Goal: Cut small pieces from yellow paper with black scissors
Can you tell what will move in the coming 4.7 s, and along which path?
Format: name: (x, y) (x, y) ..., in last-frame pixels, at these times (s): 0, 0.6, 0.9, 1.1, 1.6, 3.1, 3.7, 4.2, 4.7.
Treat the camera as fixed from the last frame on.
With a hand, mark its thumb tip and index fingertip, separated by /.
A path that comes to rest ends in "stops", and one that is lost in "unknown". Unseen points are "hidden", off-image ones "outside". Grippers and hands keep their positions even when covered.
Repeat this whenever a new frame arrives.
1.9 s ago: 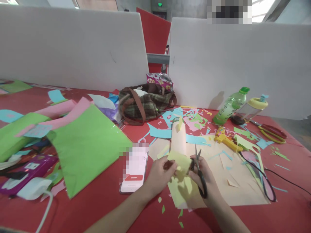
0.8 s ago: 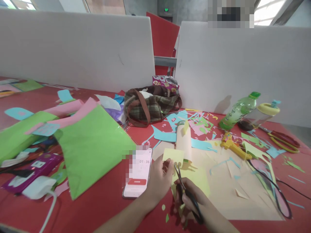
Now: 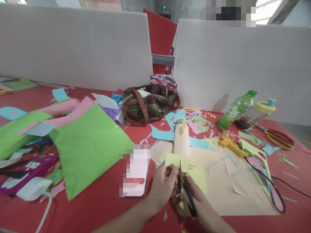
black scissors: (184, 186) (184, 185) (183, 184) (183, 184) (188, 185) (198, 178) (197, 178) (192, 183) (184, 186)
small yellow paper piece: hidden hidden hidden hidden hidden (185, 181) (185, 183) (184, 186) (172, 159)
left hand: (179, 167)/(175, 176) (178, 165)/(176, 174) (177, 165)/(174, 172) (176, 164)/(172, 171) (174, 167)/(170, 174) (187, 183)/(182, 190) (185, 186)/(183, 193) (182, 189)/(181, 197) (171, 159)/(169, 167)
right hand: (181, 189)/(175, 184) (179, 187)/(176, 182) (178, 189)/(176, 181) (178, 190)/(175, 180) (185, 194)/(182, 182) (187, 184)/(191, 169) (185, 185)/(190, 170) (183, 192)/(185, 174) (179, 190)/(178, 185)

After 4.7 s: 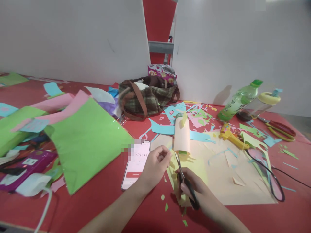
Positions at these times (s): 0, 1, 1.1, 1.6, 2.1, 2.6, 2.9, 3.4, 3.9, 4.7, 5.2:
black scissors: (184, 179) (185, 180) (184, 180) (185, 181) (185, 180) (185, 180) (185, 181) (184, 182) (191, 176) (193, 175) (194, 172)
small yellow paper piece: (173, 153) (176, 160) (177, 160) (178, 161) (178, 161) (176, 159) (176, 158) (173, 158) (175, 166) (182, 178) (183, 175)
left hand: (172, 153)/(169, 161) (177, 161)/(174, 169) (177, 161)/(174, 169) (177, 162)/(176, 170) (178, 161)/(176, 170) (177, 161)/(174, 169) (175, 161)/(173, 168) (172, 163)/(170, 169) (175, 170)/(173, 176) (178, 179)/(178, 187) (182, 175)/(180, 182)
right hand: (180, 183)/(178, 178) (180, 185)/(178, 177) (180, 185)/(177, 176) (182, 185)/(177, 177) (182, 186)/(178, 178) (183, 186)/(178, 178) (182, 186)/(178, 179) (179, 189)/(176, 180) (185, 183)/(184, 168) (182, 181)/(187, 167) (184, 177)/(187, 165)

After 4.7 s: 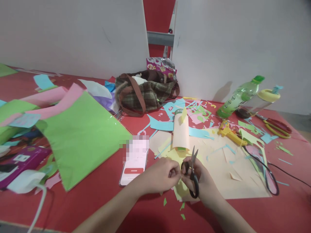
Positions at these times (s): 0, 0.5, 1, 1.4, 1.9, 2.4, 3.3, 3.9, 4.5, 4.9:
black scissors: (192, 171) (193, 168) (185, 175) (184, 175) (184, 175) (183, 175) (183, 175) (184, 175) (183, 175) (191, 170)
small yellow paper piece: (181, 173) (182, 171) (177, 156) (178, 157) (178, 156) (178, 157) (178, 157) (177, 156) (173, 155) (176, 161)
left hand: (177, 175)/(176, 182) (181, 171)/(179, 178) (178, 157)/(175, 164) (178, 158)/(177, 165) (179, 158)/(175, 166) (179, 159)/(175, 168) (178, 159)/(174, 168) (177, 158)/(175, 166) (172, 158)/(170, 164) (176, 163)/(172, 169)
right hand: (180, 177)/(186, 163) (183, 173)/(186, 161) (186, 182)/(176, 168) (185, 181)/(176, 166) (185, 180)/(176, 168) (184, 181)/(175, 170) (183, 180)/(175, 170) (182, 180)/(176, 169) (179, 180)/(177, 172) (187, 175)/(185, 162)

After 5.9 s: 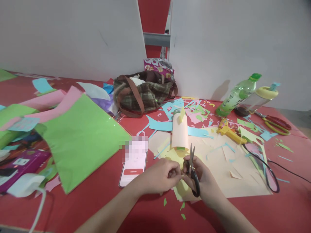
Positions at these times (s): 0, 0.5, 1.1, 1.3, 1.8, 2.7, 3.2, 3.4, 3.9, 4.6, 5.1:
black scissors: (192, 170) (192, 167) (182, 174) (182, 173) (181, 173) (182, 173) (182, 173) (182, 174) (181, 175) (184, 170) (191, 166)
small yellow paper piece: (182, 174) (182, 172) (173, 153) (174, 153) (174, 154) (175, 155) (174, 153) (172, 153) (170, 153) (171, 159) (182, 176)
left hand: (180, 177)/(178, 183) (180, 172)/(178, 179) (173, 154)/(172, 163) (174, 156)/(173, 164) (175, 156)/(173, 165) (175, 157)/(174, 166) (174, 156)/(172, 165) (172, 156)/(170, 164) (169, 157)/(166, 164) (171, 161)/(168, 168) (180, 178)/(176, 186)
right hand: (181, 176)/(186, 162) (183, 172)/(186, 159) (185, 181)/(175, 167) (186, 180)/(175, 165) (186, 179)/(174, 166) (185, 179)/(174, 166) (185, 179)/(175, 169) (184, 181)/(175, 171) (180, 180)/(174, 173) (181, 175)/(179, 166) (182, 173)/(187, 158)

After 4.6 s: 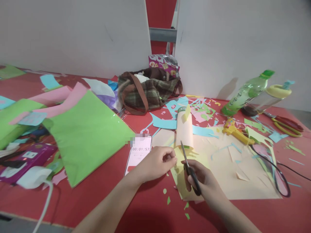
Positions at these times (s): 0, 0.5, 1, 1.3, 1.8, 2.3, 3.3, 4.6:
black scissors: (189, 169) (197, 166) (196, 166) (195, 166) (198, 164) (200, 163) (192, 169) (188, 173)
small yellow paper piece: (176, 157) (188, 175) (187, 174) (187, 172) (188, 170) (189, 170) (178, 153) (180, 154)
left hand: (176, 160)/(173, 167) (185, 177)/(182, 185) (184, 176)/(180, 184) (183, 174)/(182, 182) (183, 170)/(186, 178) (181, 175)/(182, 177) (179, 154)/(177, 160) (179, 156)/(179, 164)
right hand: (186, 174)/(184, 165) (188, 171)/(192, 157) (187, 174)/(189, 158) (187, 174)/(189, 158) (189, 171)/(193, 156) (191, 170)/(195, 155) (193, 176)/(186, 159) (193, 180)/(178, 164)

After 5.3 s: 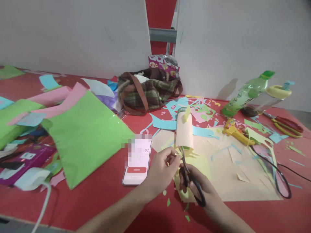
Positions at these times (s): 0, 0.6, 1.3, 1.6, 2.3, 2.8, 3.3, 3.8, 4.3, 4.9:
black scissors: (188, 174) (188, 174) (188, 174) (187, 174) (198, 170) (198, 170) (202, 168) (200, 166) (187, 178) (186, 176)
small yellow paper piece: (180, 155) (177, 152) (175, 152) (175, 152) (187, 178) (187, 175) (190, 174) (187, 169) (177, 152) (179, 153)
left hand: (180, 157)/(179, 165) (178, 156)/(175, 163) (174, 158)/(171, 162) (173, 157)/(171, 162) (183, 182)/(178, 186) (184, 177)/(184, 185) (187, 176)/(188, 184) (185, 168)/(184, 176) (176, 155)/(175, 163) (177, 158)/(177, 166)
right hand: (192, 181)/(179, 167) (191, 182)/(180, 170) (188, 182)/(179, 173) (186, 179)/(182, 170) (187, 178)/(191, 162) (186, 179)/(191, 162) (191, 174)/(195, 160) (192, 172)/(192, 157) (189, 182)/(179, 167) (190, 184)/(179, 170)

